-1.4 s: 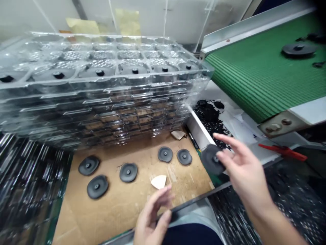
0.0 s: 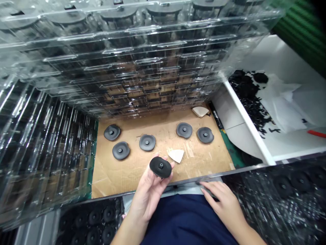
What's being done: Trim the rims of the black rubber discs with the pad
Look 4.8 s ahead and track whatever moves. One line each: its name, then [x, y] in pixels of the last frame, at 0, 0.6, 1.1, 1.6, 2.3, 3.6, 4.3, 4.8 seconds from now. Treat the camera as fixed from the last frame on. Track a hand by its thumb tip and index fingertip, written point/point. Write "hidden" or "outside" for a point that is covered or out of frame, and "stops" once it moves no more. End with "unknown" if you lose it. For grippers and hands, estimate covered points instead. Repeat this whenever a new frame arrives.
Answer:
black rubber disc: [160, 167] [161, 173] [160, 163] [153, 162] [159, 176] [178, 207] [173, 205] [170, 195]
white triangular pad: [176, 155] [176, 155] [176, 155] [177, 159] [179, 164] [176, 164] [176, 159] [176, 159]
left hand: [152, 168]/[158, 156] [154, 177]/[155, 158] [148, 168]/[153, 148] [140, 166]/[148, 148] [149, 188]/[151, 156] [160, 177]/[198, 187] [158, 174]/[195, 187] [150, 173]/[184, 173]
right hand: [204, 189]/[201, 186] [207, 191]/[206, 193] [210, 145]/[204, 135] [174, 165]/[168, 161] [178, 165]/[172, 159] [177, 165]/[172, 159] [189, 165]/[180, 152] [177, 216]/[168, 212]

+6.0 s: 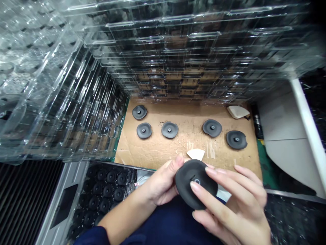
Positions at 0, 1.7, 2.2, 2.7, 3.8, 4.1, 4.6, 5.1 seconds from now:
black rubber disc: hidden hidden hidden [260, 174] [168, 149] [171, 154] [170, 157] [172, 167]
white triangular pad: [196, 154] [196, 154] [196, 154] [196, 154] [204, 149] [188, 161] [194, 145] [199, 171]

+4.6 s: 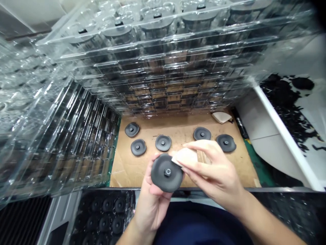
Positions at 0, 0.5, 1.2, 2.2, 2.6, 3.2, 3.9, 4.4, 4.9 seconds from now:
black rubber disc: [167, 173] [169, 183] [171, 176] [168, 182] [164, 178] [166, 164] [170, 177] [183, 184] [193, 224]
white triangular pad: [185, 159] [193, 184] [196, 167] [179, 181] [181, 194] [207, 183] [177, 190] [207, 190] [198, 172]
left hand: [159, 186]/[157, 158] [160, 188]/[166, 162] [177, 190]/[163, 161] [172, 198]/[158, 165] [166, 187]/[153, 162] [157, 168]/[159, 148] [179, 178]/[174, 157] [187, 184]/[184, 161] [190, 190]/[208, 194]
right hand: [190, 173]/[177, 168] [197, 183]/[179, 177] [198, 188]/[186, 180] [192, 185]/[177, 173] [184, 199]/[167, 189] [207, 169]/[200, 172] [183, 179]/[170, 180] [209, 188]/[196, 188] [196, 188]/[181, 194]

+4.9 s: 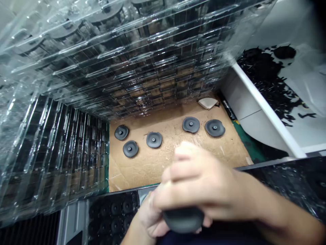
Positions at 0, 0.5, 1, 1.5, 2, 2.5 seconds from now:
black rubber disc: [183, 212] [173, 177] [165, 169] [170, 178] [164, 184] [162, 184]
white triangular pad: [187, 162] [187, 155] [177, 157] [154, 162] [170, 199] [171, 161]
left hand: [171, 183]/[193, 182] [156, 176]/[173, 162] [157, 170]/[163, 156] [170, 179]/[164, 152] [170, 189]/[163, 157] [162, 189]/[155, 155]
right hand: [171, 181]/[160, 189] [187, 161]/[180, 153] [183, 159]/[176, 158] [164, 181]/[149, 172] [177, 195]/[159, 194] [188, 168]/[166, 165]

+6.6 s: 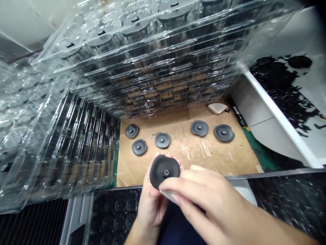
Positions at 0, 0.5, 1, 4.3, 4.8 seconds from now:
black rubber disc: [165, 173] [172, 175] [172, 179] hidden [179, 185]
white triangular pad: [170, 195] [175, 165] [179, 145] [164, 189] [195, 176]
left hand: [165, 182]/[166, 155] [165, 187]/[167, 157] [158, 187]/[172, 158] unknown
right hand: [170, 183]/[155, 185] [188, 172]/[172, 169] [186, 152]/[173, 150] [178, 197]/[161, 192] [201, 180]/[184, 178]

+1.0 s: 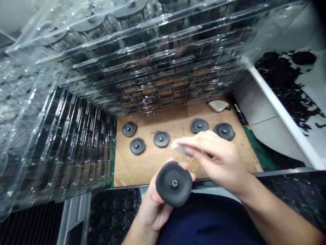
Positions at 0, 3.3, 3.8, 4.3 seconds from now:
black rubber disc: [174, 184] hidden [181, 190] hidden
white triangular pad: [181, 148] [165, 199] [199, 182] [168, 175]
right hand: [189, 155]/[175, 153] [182, 208]/[162, 201] [205, 186]/[186, 184] [189, 176]/[171, 181]

